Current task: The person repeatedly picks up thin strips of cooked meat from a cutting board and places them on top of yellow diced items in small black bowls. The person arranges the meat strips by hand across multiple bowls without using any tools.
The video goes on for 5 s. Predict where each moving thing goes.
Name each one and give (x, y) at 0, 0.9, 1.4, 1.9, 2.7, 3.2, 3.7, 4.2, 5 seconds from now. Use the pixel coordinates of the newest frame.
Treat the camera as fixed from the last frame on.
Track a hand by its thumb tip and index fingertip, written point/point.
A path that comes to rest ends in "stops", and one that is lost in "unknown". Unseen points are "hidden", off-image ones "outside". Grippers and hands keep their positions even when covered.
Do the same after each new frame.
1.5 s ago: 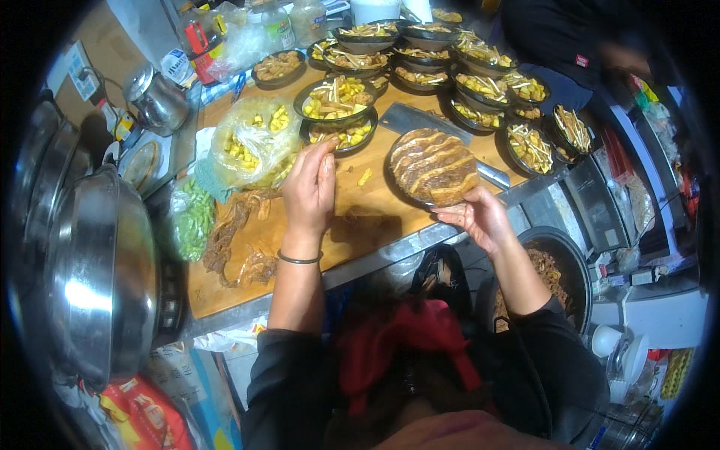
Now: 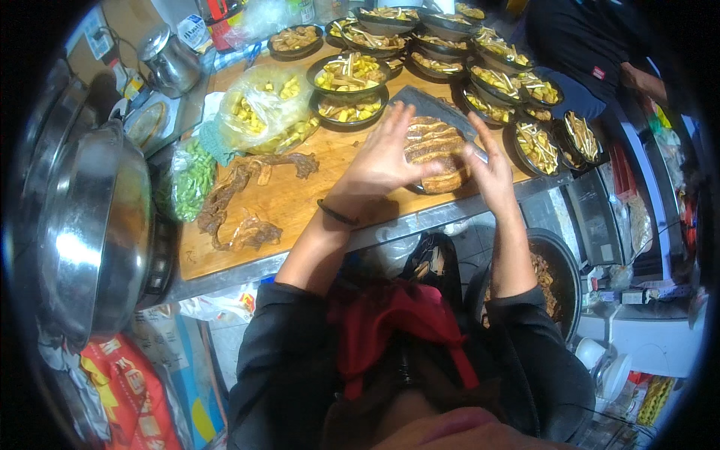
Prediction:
black bowl topped with meat slices: (434, 155) (426, 155) (426, 155) (432, 156) (433, 155) (434, 155) (419, 145) (213, 87) (172, 111)
left hand: (434, 160)/(403, 108) (399, 124)/(397, 102) (395, 125)/(395, 115) (386, 133)/(389, 121) (395, 142)/(397, 125) (394, 142)/(395, 129) (369, 128)/(377, 125) (178, 138)/(183, 122) (179, 159)/(175, 146)
right hand: (470, 144)/(470, 118) (448, 131)/(440, 114) (499, 144)/(488, 130) (482, 160)/(470, 151) (479, 164)/(479, 150) (488, 159)/(486, 144) (468, 160)/(457, 135) (249, 72)/(244, 74) (201, 99)/(201, 102)

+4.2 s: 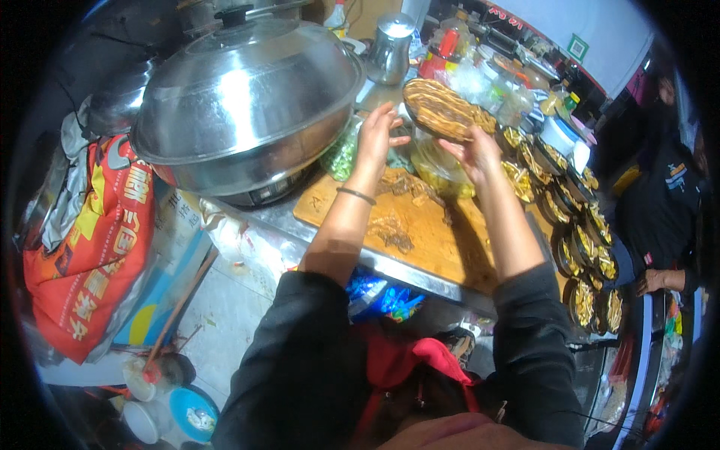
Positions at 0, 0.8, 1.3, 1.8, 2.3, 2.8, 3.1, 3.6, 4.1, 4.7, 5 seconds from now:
black bowl topped with meat slices: (441, 110) (386, 91) stops
black bowl of yellow cubes and white strips: (518, 180) (518, 180) (518, 180) (532, 177) (515, 269) (507, 261) stops
left hand: (390, 116)/(394, 108) (376, 130)/(377, 117) (482, 189)/(492, 175) (483, 282)/(491, 275) (487, 238)/(489, 232) (505, 253)/(502, 244) (505, 259)/(505, 246) (504, 265)/(505, 260) (511, 251)/(511, 244) (497, 249)/(499, 239) (508, 246)/(505, 239)
right hand: (467, 124)/(458, 120) (413, 105)/(406, 105) (538, 198)/(533, 198) (546, 194)/(540, 189) (537, 280)/(535, 262) (527, 269)/(531, 253) (518, 267)/(525, 251) (522, 263)/(523, 255) (525, 257)/(530, 249) (523, 255)/(523, 249) (521, 245)/(522, 239)

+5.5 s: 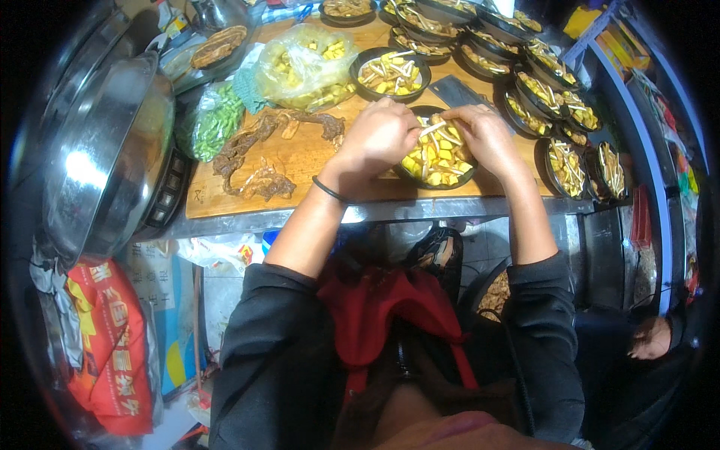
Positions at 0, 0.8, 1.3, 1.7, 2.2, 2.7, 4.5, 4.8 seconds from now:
handful of yellow cubes: hidden hidden hidden hidden hidden hidden (397, 112) (416, 98)
left hand: (419, 134)/(417, 124) (427, 166)/(422, 160) (420, 164)/(411, 157) (285, 71)/(292, 68) (300, 77)/(303, 70) (290, 66)/(289, 60) (401, 124)/(393, 106) (421, 111)/(415, 98)
right hand: (453, 125)/(445, 114) (467, 151)/(465, 141) (475, 156)/(473, 150) (496, 150)/(492, 143) (479, 142)/(476, 133) (477, 145)/(473, 138) stops

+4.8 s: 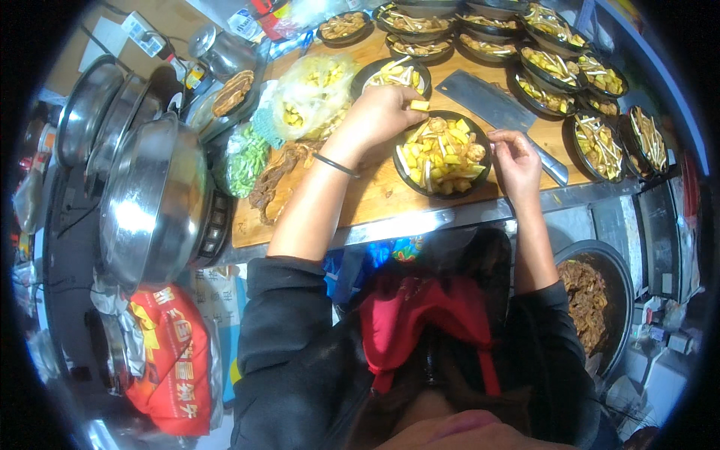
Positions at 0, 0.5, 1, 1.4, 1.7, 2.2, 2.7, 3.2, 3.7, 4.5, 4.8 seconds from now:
handful of yellow cubes: (419, 106) (444, 114) (470, 147) (411, 111) (408, 132) hidden hidden hidden hidden hidden hidden
thin cooked meat strip: (309, 159) (309, 159) (309, 159) (309, 159) (309, 159) (309, 159) (309, 159) (309, 159) (309, 159) (324, 150) (416, 136)
left hand: (425, 118)/(419, 105) (457, 131)/(459, 116) (471, 158)/(471, 141) (422, 125)/(418, 107) (414, 139)/(404, 131) (421, 166)/(417, 152) (430, 153)/(430, 118) (457, 156)/(448, 123) (392, 141)/(395, 123) (322, 153)/(321, 153) (398, 134)/(404, 128)
right hand: (497, 143)/(491, 137) (494, 142)/(489, 136) (495, 141)/(491, 127) (479, 164)/(477, 153) (472, 164)/(473, 158) (479, 165)/(478, 153) (463, 160)/(462, 123) (456, 164)/(456, 127) (480, 158)/(475, 127) (501, 154)/(497, 132) (456, 132)/(449, 109)

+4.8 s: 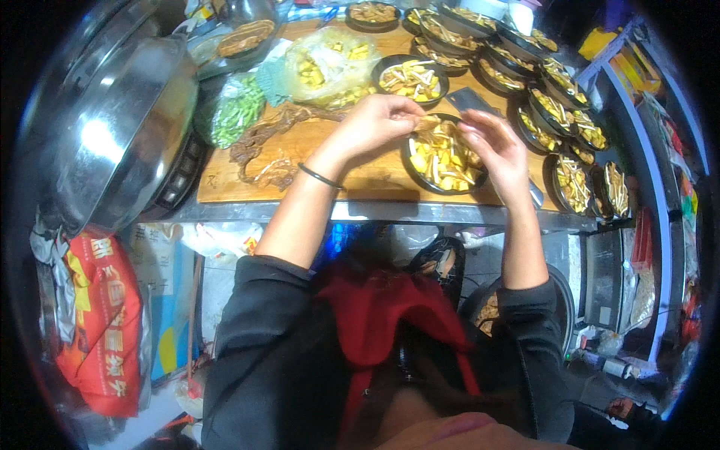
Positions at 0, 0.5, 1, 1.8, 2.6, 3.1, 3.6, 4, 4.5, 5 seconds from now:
thin cooked meat strip: (433, 130) (444, 129) (458, 124) (480, 122) (447, 127) stops
left hand: (414, 124)/(418, 121) (437, 107)/(435, 107) (432, 131)/(430, 122) (446, 125)/(443, 119) (446, 121)/(442, 117) (442, 119)/(435, 114) (440, 125)/(438, 118) (443, 128)/(443, 121) (427, 110)/(425, 107) (241, 150)/(240, 145)
right hand: (468, 138)/(467, 117) (449, 123)/(456, 121) (474, 116)/(477, 109) (495, 118)/(495, 105) (455, 121)/(459, 112) (454, 121)/(458, 114) (461, 124)/(463, 120) (463, 128)/(463, 124) (499, 135)/(498, 130) (485, 181)/(482, 170)

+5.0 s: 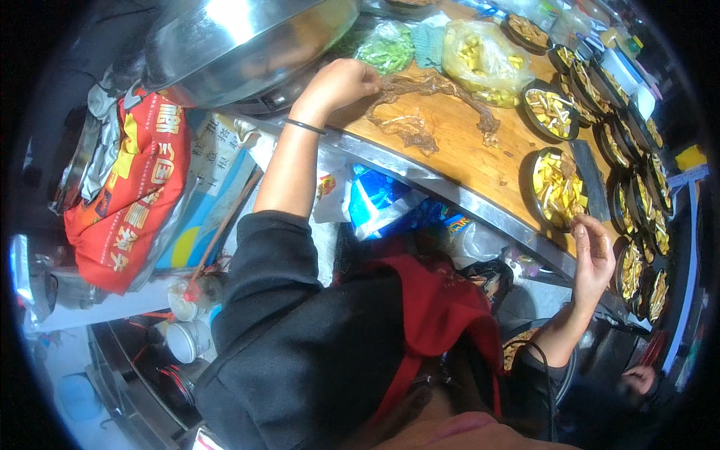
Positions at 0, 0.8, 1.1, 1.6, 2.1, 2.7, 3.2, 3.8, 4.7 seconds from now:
steel cleaver: (588, 178) (588, 178) (588, 178) (588, 178) (590, 179) (626, 191) (487, 149) (479, 104) (586, 170)
wide cooked meat slice: (412, 132) (437, 137) (446, 140) (455, 137) (463, 141) (464, 140) (453, 144) (449, 119) (549, 125)
left hand: (375, 89)/(375, 84) (443, 125)/(436, 123) (464, 124)/(461, 131) (440, 117)/(441, 103) (446, 157)/(448, 149) (448, 154)/(451, 143) (448, 153)/(451, 143) (436, 130)/(433, 124) (547, 133)/(546, 122)
right hand: (578, 230)/(580, 219) (497, 183)/(497, 167) (466, 139)/(479, 117) (489, 151)/(497, 143) (605, 238)/(614, 209) (623, 252)/(631, 243) (515, 207)/(531, 208) (516, 153)/(528, 152) (591, 202)/(600, 195)

